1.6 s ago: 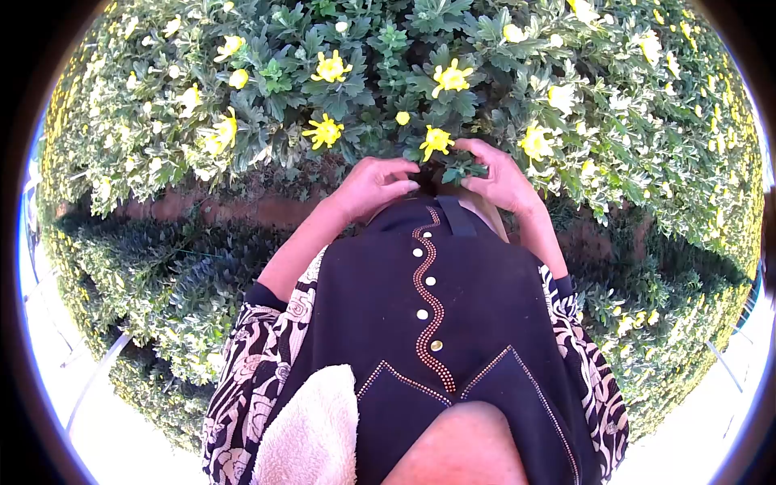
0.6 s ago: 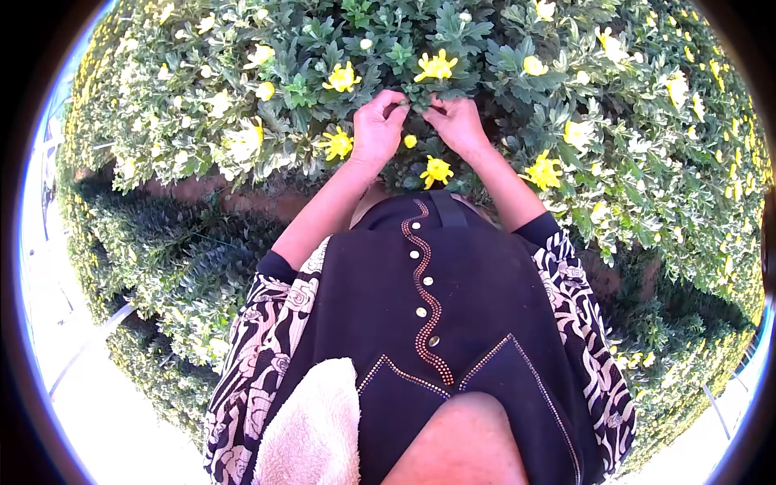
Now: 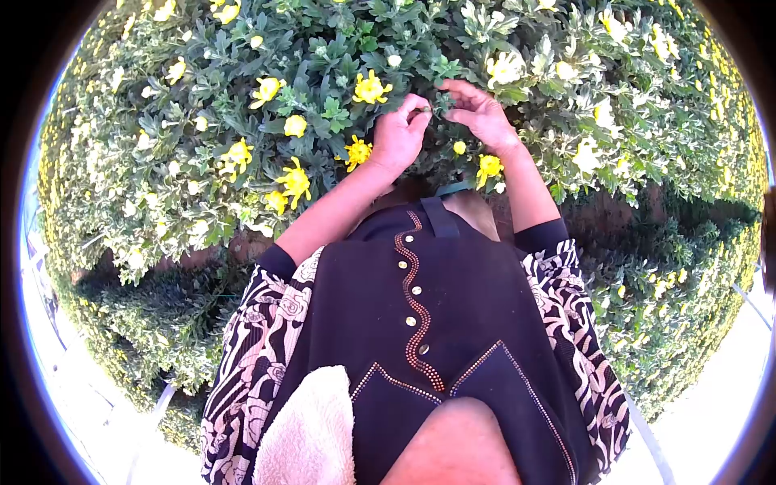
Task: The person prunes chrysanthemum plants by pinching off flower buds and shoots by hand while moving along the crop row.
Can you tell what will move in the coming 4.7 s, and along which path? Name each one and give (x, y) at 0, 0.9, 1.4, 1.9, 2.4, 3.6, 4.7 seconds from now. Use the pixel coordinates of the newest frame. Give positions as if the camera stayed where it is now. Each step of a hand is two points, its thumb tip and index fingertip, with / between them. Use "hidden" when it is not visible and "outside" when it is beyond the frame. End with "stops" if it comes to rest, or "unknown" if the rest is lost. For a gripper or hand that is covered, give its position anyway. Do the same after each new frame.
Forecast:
bunch of green chrysanthemum shoots: (443, 103) (471, 71) (479, 67) (455, 49) (426, 37) (399, 30) (357, 37)
left hand: (427, 117)/(427, 114) (423, 90)/(416, 76) (438, 79)/(438, 77) (436, 87)/(433, 86) (388, 58)/(370, 41) (375, 52)/(345, 34) (352, 64)/(324, 49)
right hand: (447, 112)/(441, 92) (432, 72)/(435, 66) (455, 69)/(459, 67) (429, 56)/(424, 36) (400, 52)/(393, 41) (383, 39)/(374, 22) (347, 54)/(337, 39)

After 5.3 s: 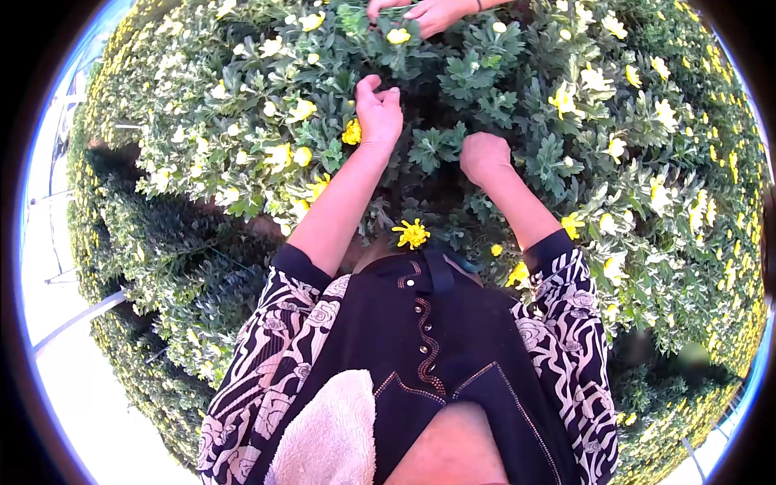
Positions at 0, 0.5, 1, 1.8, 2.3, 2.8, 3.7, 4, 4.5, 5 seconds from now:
bunch of green chrysanthemum shoots: (491, 177) (541, 274) hidden hidden hidden hidden hidden hidden hidden hidden
left hand: (395, 91)/(379, 80) (425, 121)/(425, 110) (453, 173)/(463, 164) (385, 275)/(395, 278) (368, 280)/(377, 283) (362, 191)/(360, 174) (327, 160)/(331, 151) (324, 167)/(328, 162) (337, 151)/(323, 122) (357, 132)/(358, 123)
right hand: (469, 156)/(473, 156) (533, 299)/(531, 286) (516, 328)/(526, 315) (465, 302)/(465, 293) (408, 291)/(406, 280) (395, 207)/(401, 199) (376, 173)/(378, 165) (420, 189)/(424, 183) (382, 107)/(395, 89) (377, 105)/(379, 106)

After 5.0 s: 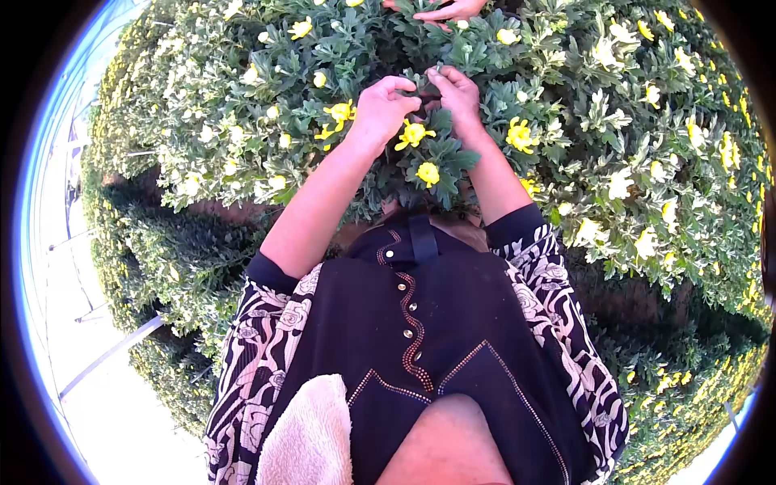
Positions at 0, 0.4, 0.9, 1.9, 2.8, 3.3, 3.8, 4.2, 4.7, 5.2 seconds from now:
small bud with thin stem: hidden hidden hidden hidden (283, 136) (253, 194) hidden hidden hidden hidden
left hand: (416, 97)/(414, 90) (409, 89)/(404, 85) (416, 93)/(415, 88) (417, 92)/(416, 89) (276, 130)/(282, 127) (252, 192)/(256, 191) (311, 222)/(311, 206) (331, 187)/(331, 175) (325, 176)/(328, 166) (333, 174)/(332, 164)
right hand: (429, 72)/(430, 73) (429, 89)/(435, 97) (420, 72)/(419, 71) (424, 83)/(423, 79) (453, 245)/(466, 226) (417, 200)/(418, 187) (368, 182)/(370, 161) (348, 169)/(350, 162) (353, 157)/(357, 159) (369, 152)/(373, 152)

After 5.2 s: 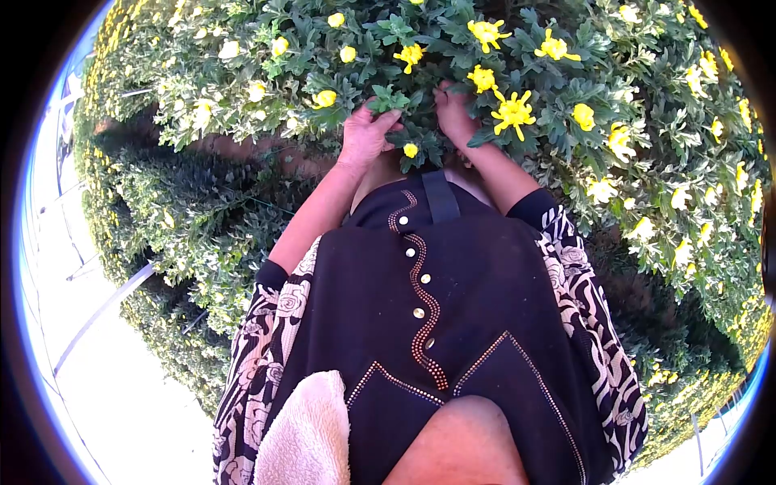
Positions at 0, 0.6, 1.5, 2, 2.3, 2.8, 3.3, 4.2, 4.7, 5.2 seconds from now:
leafy green chrysanthemum shoot: (388, 99) (386, 77) hidden hidden hidden hidden hidden hidden hidden hidden
bunch of green chrysanthemum shoots: (458, 89) (446, 121) hidden hidden (408, 36) (485, 64) (462, 49) (482, 36) (464, 47) (503, 79)
left hand: (398, 113)/(397, 100) (405, 94)/(410, 86) (393, 47)/(396, 25) (409, 33)/(412, 23) (404, 43)/(406, 31) (394, 37)/(396, 27) (420, 44)/(408, 16) (431, 34)/(440, 30) (428, 24)/(430, 16) (426, 22)/(423, 14)
right hand: (433, 95)/(437, 95) (413, 110)/(425, 109) (439, 101)/(448, 79) (412, 52)/(412, 42) (406, 45)/(414, 26) (453, 54)/(457, 51) (438, 46)/(444, 29) (449, 23)/(454, 35) (443, 37)/(452, 27) (468, 78)/(473, 65)

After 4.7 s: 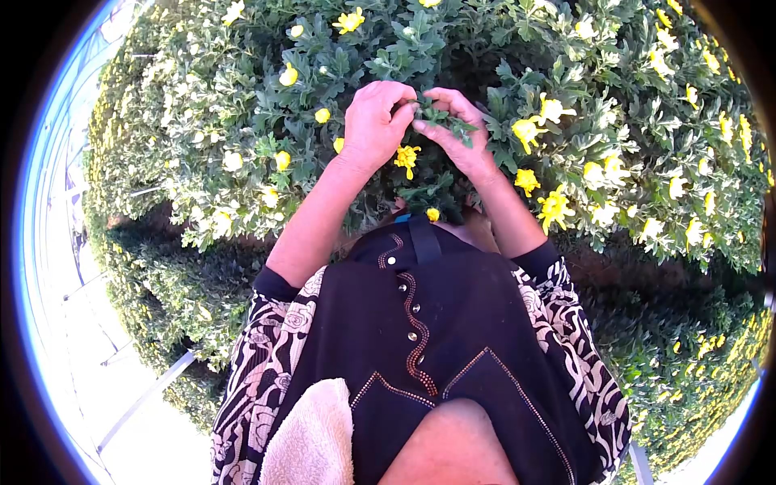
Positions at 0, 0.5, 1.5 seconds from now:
bunch of green chrysanthemum shoots: (446, 120) (488, 131) hidden
left hand: (408, 107)/(408, 99) (406, 108)/(402, 101) (269, 216)/(277, 207)
right hand: (425, 116)/(430, 103) (457, 139)/(458, 125) (368, 195)/(366, 174)

